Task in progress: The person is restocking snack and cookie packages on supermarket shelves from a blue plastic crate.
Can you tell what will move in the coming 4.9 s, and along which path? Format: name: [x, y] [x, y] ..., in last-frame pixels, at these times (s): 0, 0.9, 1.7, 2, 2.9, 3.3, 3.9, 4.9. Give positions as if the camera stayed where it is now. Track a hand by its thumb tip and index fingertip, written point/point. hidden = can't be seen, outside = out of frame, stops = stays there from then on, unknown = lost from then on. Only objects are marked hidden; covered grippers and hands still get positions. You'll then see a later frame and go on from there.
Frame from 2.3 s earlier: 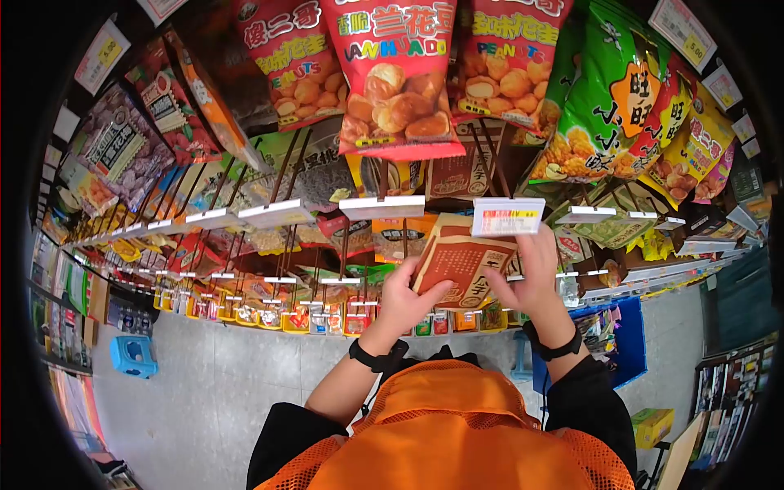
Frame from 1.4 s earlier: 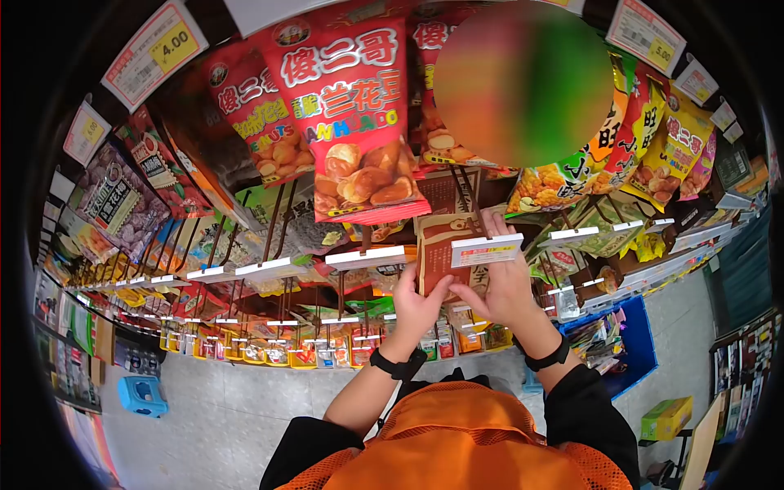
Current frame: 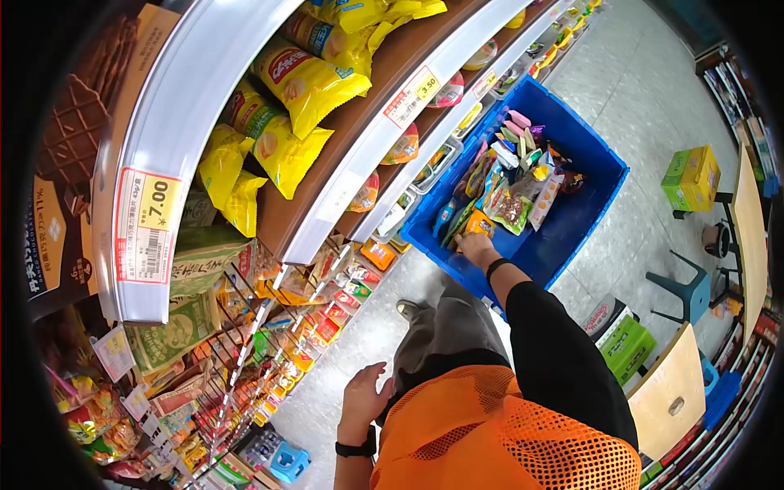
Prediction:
orange sunflower seed bag: [479, 225] [406, 313] [244, 452] [212, 461] [205, 458] [193, 415] hidden hidden
white price tag holder: [192, 447] [192, 447] [196, 446] [197, 442] [199, 433] [196, 421] hidden hidden
left hand: [389, 378]/[382, 363] [408, 345]/[387, 322] [275, 396]/[267, 386] [251, 389]/[238, 376] [242, 383]/[230, 371] [227, 357]/[217, 349] [284, 361]/[283, 358] [371, 374]/[373, 366]
right hand: [466, 246]/[462, 239] [443, 271]/[442, 273] [239, 400]/[210, 397] [244, 402]/[216, 395] [237, 395]/[209, 383] [244, 387]/[217, 383] [367, 294]/[372, 288] [465, 236]/[464, 236]

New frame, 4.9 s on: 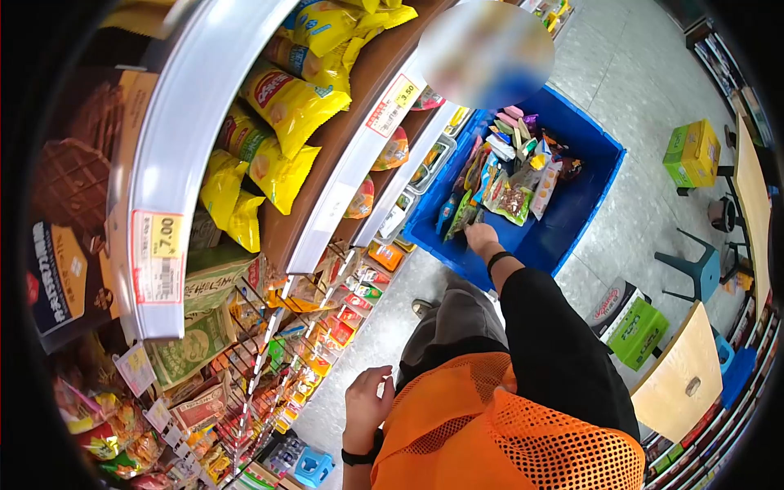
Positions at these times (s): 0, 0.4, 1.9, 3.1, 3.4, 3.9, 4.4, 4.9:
dark seed bag with gold top: [466, 218] [483, 217] [302, 351] [294, 341] [296, 336] [282, 321] [245, 330] [245, 330]
left hand: [388, 375]/[389, 367] [412, 356]/[410, 346] [280, 415]/[264, 404] [268, 412]/[251, 404] [269, 407]/[252, 398] [257, 387]/[244, 381] [240, 388]/[235, 398] [362, 360]/[356, 347]
right hand: [471, 233]/[471, 234] [495, 228]/[501, 226] [263, 427]/[240, 428] [263, 415]/[241, 412] [261, 409]/[240, 405] [255, 406]/[234, 407] [328, 342]/[328, 335] [468, 240]/[470, 233]

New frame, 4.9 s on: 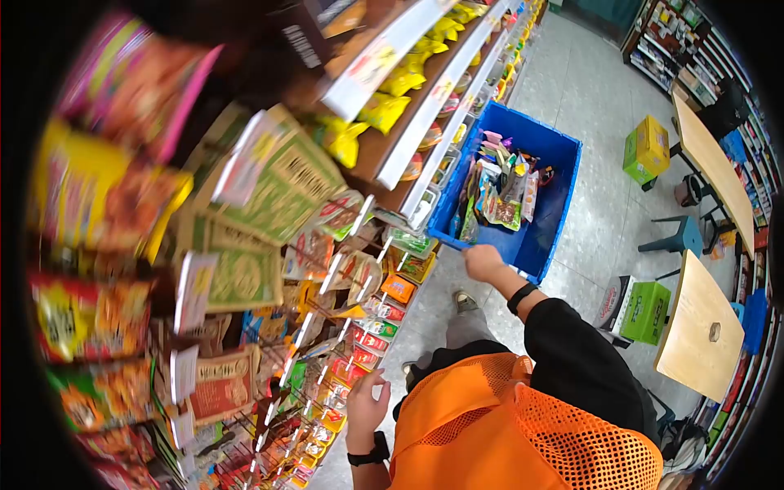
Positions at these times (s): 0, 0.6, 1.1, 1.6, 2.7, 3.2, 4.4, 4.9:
green sunflower seed bag: hidden [466, 223] [487, 222] [413, 398] outside outside [210, 489] outside
left hand: [391, 383]/[383, 370] [413, 409]/[400, 395] [416, 399]/[403, 386] [431, 408]/[398, 391] [351, 479]/[337, 472] [313, 464]/[293, 452] [254, 414]/[235, 410] [232, 419]/[221, 431]
right hand: [473, 260]/[473, 255] [459, 255]/[454, 247] [487, 232]/[489, 229] [452, 332]/[447, 325] [278, 461]/[255, 455] [278, 472]/[248, 470] [272, 435]/[252, 424] [363, 385]/[365, 373]

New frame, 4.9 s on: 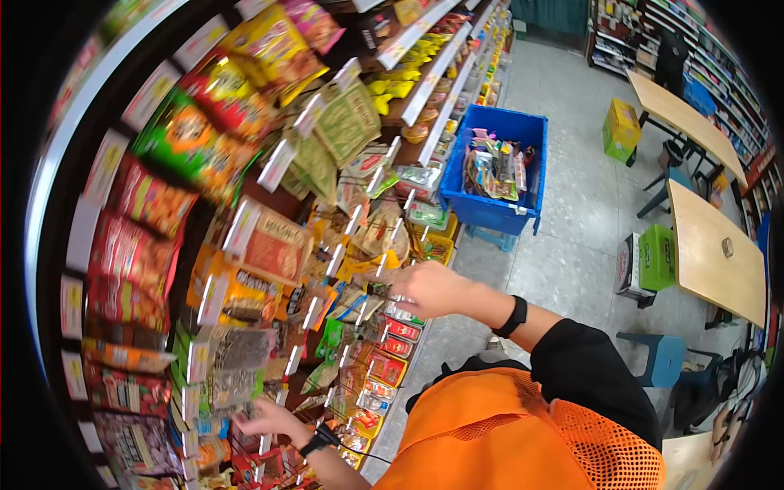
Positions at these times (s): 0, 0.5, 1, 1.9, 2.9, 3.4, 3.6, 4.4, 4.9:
blue and clear snack bag: [464, 193] [464, 193] [464, 193] [475, 235] [454, 310] [415, 456] [381, 466] [304, 474] [277, 474]
white and yellow price tag holder: [224, 476] [224, 476] [224, 476] [224, 476] [224, 476] [224, 476] [224, 476] [241, 480] [255, 467]
left hand: [254, 394]/[239, 407] [448, 360]/[438, 344] [463, 276]/[457, 262] [516, 373]/[496, 375] [473, 374]/[441, 373] [433, 440]/[425, 441] [425, 445]/[406, 446] [335, 473]/[319, 466] [317, 467]/[294, 456]
right hand: [401, 307]/[402, 294] [498, 286]/[503, 273] [528, 236]/[524, 231] [485, 255]/[477, 254] [463, 302]/[463, 298] [383, 435]/[382, 430] [371, 450]/[368, 447] [290, 478]/[263, 465] [282, 471]/[259, 457]

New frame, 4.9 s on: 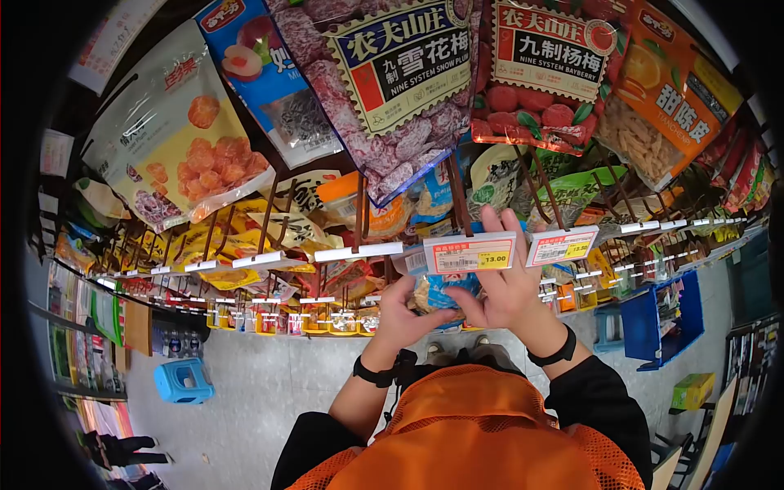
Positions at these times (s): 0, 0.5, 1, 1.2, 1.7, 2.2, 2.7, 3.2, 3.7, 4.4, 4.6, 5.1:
blue and clear snack bag: [443, 279] [441, 245] [460, 196] [460, 196] [460, 196] hidden hidden hidden hidden hidden hidden hidden
small green and white nut pouch: [669, 302] [669, 302] [669, 302] [669, 302] [669, 302] [669, 302] [669, 302] [669, 302] [664, 309] [680, 300] [706, 296] [689, 278]
left hand: [454, 310]/[440, 274] [446, 278]/[435, 247] [417, 269]/[396, 250] [443, 301]/[442, 293] [570, 374]/[572, 359] [581, 369]/[583, 357] [644, 348]/[646, 338] [607, 383]/[599, 371] [627, 405]/[618, 395] [620, 357]/[616, 342] [624, 340]/[621, 322] [612, 306]/[608, 291]
right hand: [452, 283]/[461, 243] [446, 256]/[459, 198] [484, 292]/[489, 262] [514, 313]/[523, 297] [584, 386]/[591, 391] [613, 386]/[614, 396] [650, 369]/[651, 380] [611, 330]/[608, 319] [607, 321]/[612, 315] [649, 317]/[647, 313] [669, 307]/[668, 299] [650, 312]/[644, 290]

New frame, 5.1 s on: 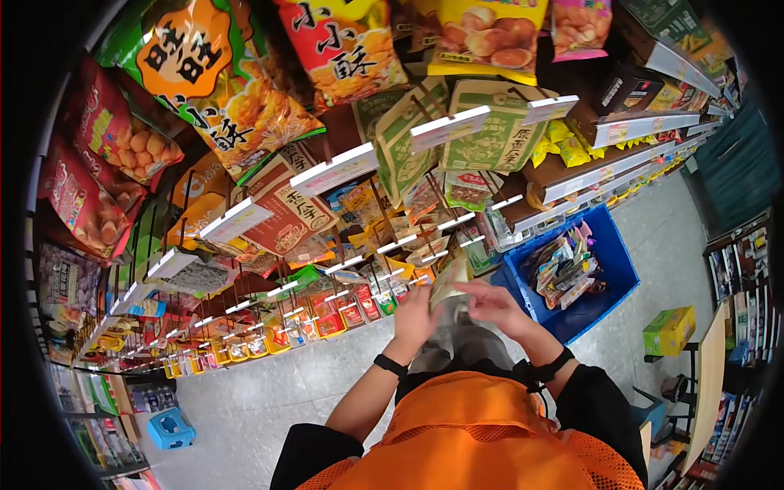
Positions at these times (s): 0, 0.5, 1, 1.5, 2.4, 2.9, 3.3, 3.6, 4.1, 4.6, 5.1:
small green and white nut pouch: [450, 282] [428, 294] [478, 240] [488, 219] [472, 197] [463, 186] stops
small orange and white nut pouch: hidden hidden hidden hidden [549, 256] [549, 256] [550, 260] [549, 257] [557, 251] [553, 232] [435, 285]
small white price tag holder: [503, 203] [503, 203] [517, 195] [505, 201] hidden hidden hidden hidden hidden hidden [501, 204]
left hand: [438, 299]/[428, 283] [428, 305]/[422, 297] [472, 256]/[465, 250] [475, 243]/[469, 239] [401, 209]/[392, 209] [375, 347]/[367, 335] [385, 341]/[381, 327] [386, 333]/[380, 320] [401, 324]/[396, 308] [479, 287]/[474, 256] [416, 292]/[412, 283]
right hand: [466, 311]/[452, 283] [478, 237]/[496, 200] [493, 233]/[509, 204] [477, 232]/[489, 202] [513, 284]/[514, 280] [496, 286]/[497, 282] [495, 282]/[504, 281] [503, 285]/[504, 286] [519, 268]/[518, 270] [523, 267]/[516, 255] [434, 280]/[425, 265]

